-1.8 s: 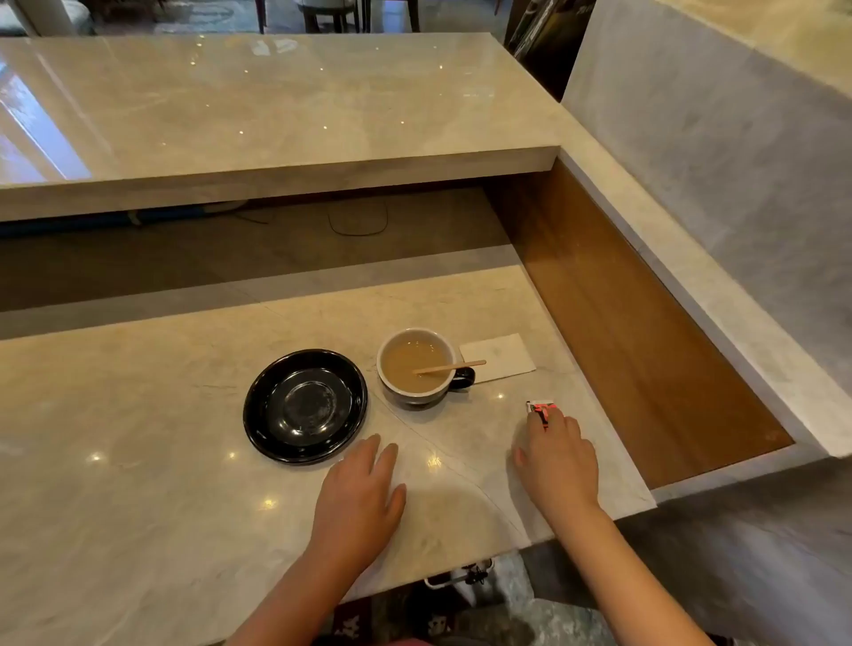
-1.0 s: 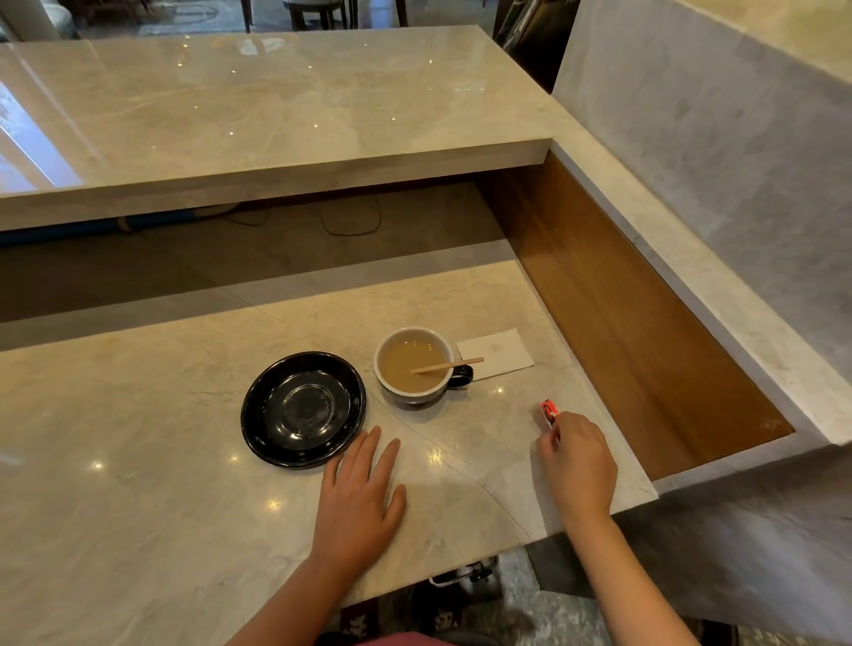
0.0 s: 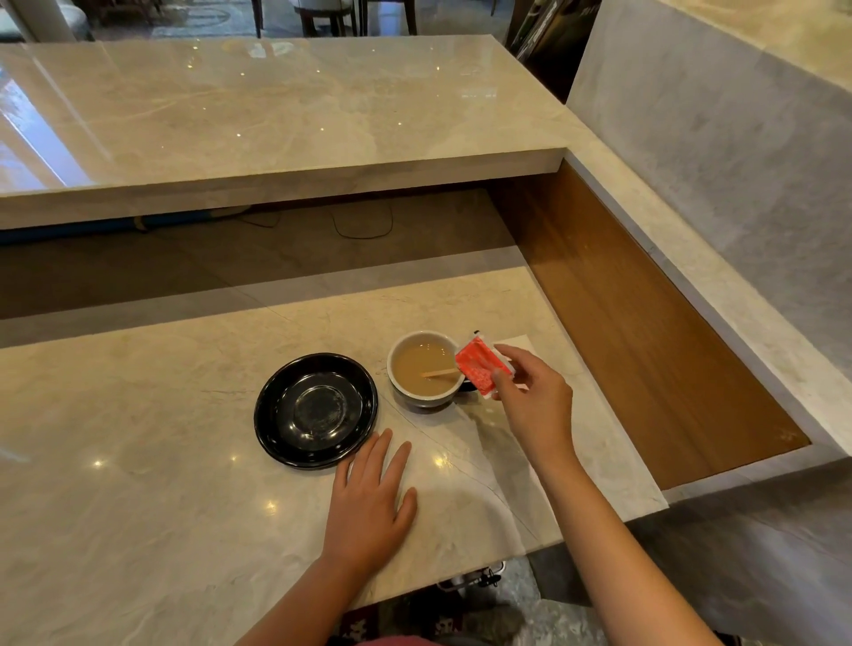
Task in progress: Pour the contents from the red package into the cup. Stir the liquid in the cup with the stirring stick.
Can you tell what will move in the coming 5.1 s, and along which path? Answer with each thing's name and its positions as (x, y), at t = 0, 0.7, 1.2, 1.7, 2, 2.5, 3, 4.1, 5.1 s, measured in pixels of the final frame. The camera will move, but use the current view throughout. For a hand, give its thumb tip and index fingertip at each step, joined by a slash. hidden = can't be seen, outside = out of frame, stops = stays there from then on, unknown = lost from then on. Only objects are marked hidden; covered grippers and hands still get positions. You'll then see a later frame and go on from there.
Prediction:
small red packet: (483, 364) (442, 367) (457, 372) (532, 388) (550, 402) (562, 421) stops
wooden stirring stick: (446, 372) (446, 372) (446, 372) (446, 372) (446, 372) (446, 372) (446, 372) (450, 344) (464, 355)
right hand: (494, 366)/(494, 347) (456, 367)/(444, 349) (472, 369)/(465, 358) (536, 403)/(537, 399) (560, 416)/(562, 413) (555, 437)/(558, 440) (548, 445)/(551, 433) (471, 336)/(457, 339) (483, 350)/(471, 351)

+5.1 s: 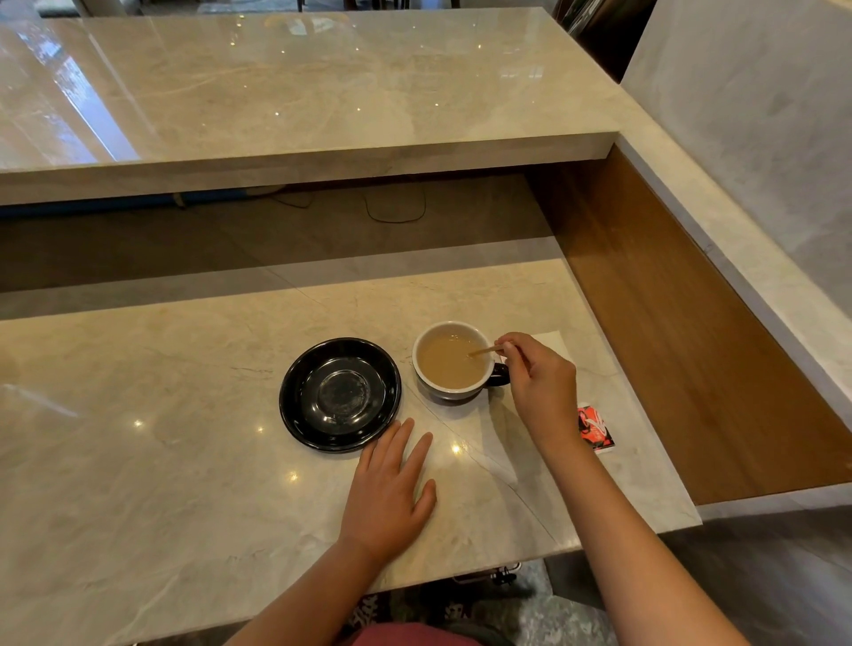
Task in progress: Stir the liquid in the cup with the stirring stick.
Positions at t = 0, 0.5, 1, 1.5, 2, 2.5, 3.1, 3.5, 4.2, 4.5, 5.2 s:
wooden stirring stick: (491, 349) (476, 367) (495, 352) (494, 359) (469, 358) (490, 360) (471, 363) (493, 359) (513, 369) (562, 350) (546, 380)
right hand: (511, 346)/(498, 346) (507, 354)/(490, 354) (525, 352)/(507, 347) (514, 342)/(503, 347) (500, 359)/(483, 352) (507, 356)/(495, 358) (505, 359)/(487, 356) (511, 354)/(499, 361) (565, 354)/(548, 353) (606, 346)/(595, 333) (563, 430)/(552, 411)

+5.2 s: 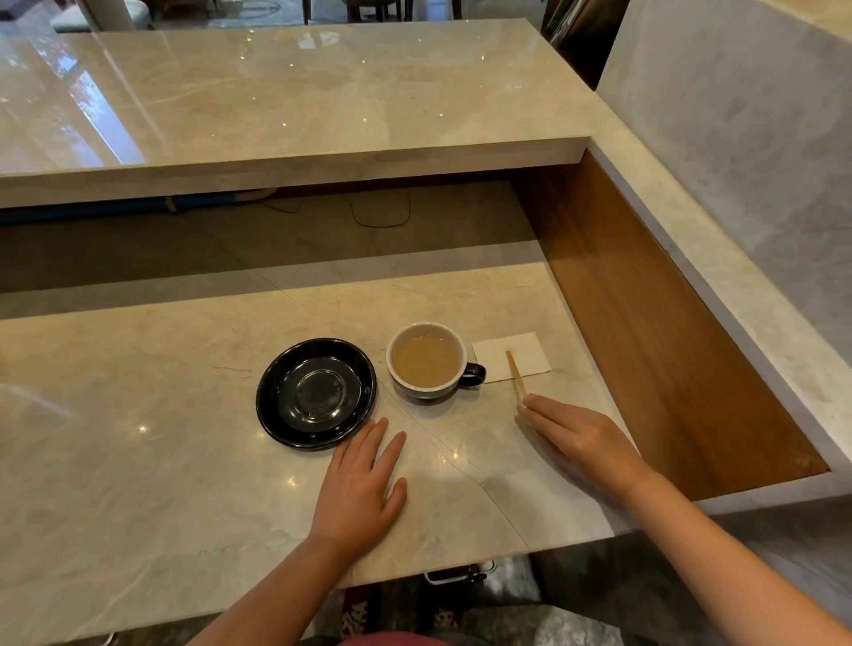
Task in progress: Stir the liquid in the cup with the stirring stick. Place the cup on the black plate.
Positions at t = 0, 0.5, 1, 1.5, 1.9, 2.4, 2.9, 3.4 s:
black cup with white rim: (426, 361) (426, 361) (426, 361) (424, 357) (425, 359) (336, 355) (305, 377) (303, 381)
left hand: (403, 476)/(398, 432) (401, 476)/(398, 431) (401, 479)/(399, 434) (402, 477)/(400, 431) (402, 476)/(399, 424) (383, 501)/(385, 444) stops
right hand: (535, 429)/(524, 410) (524, 442)/(519, 424) (444, 393)/(447, 347) (414, 396)/(404, 320) (410, 397)/(405, 323) (328, 399)/(308, 315) (309, 419)/(274, 348) (321, 415)/(264, 357)

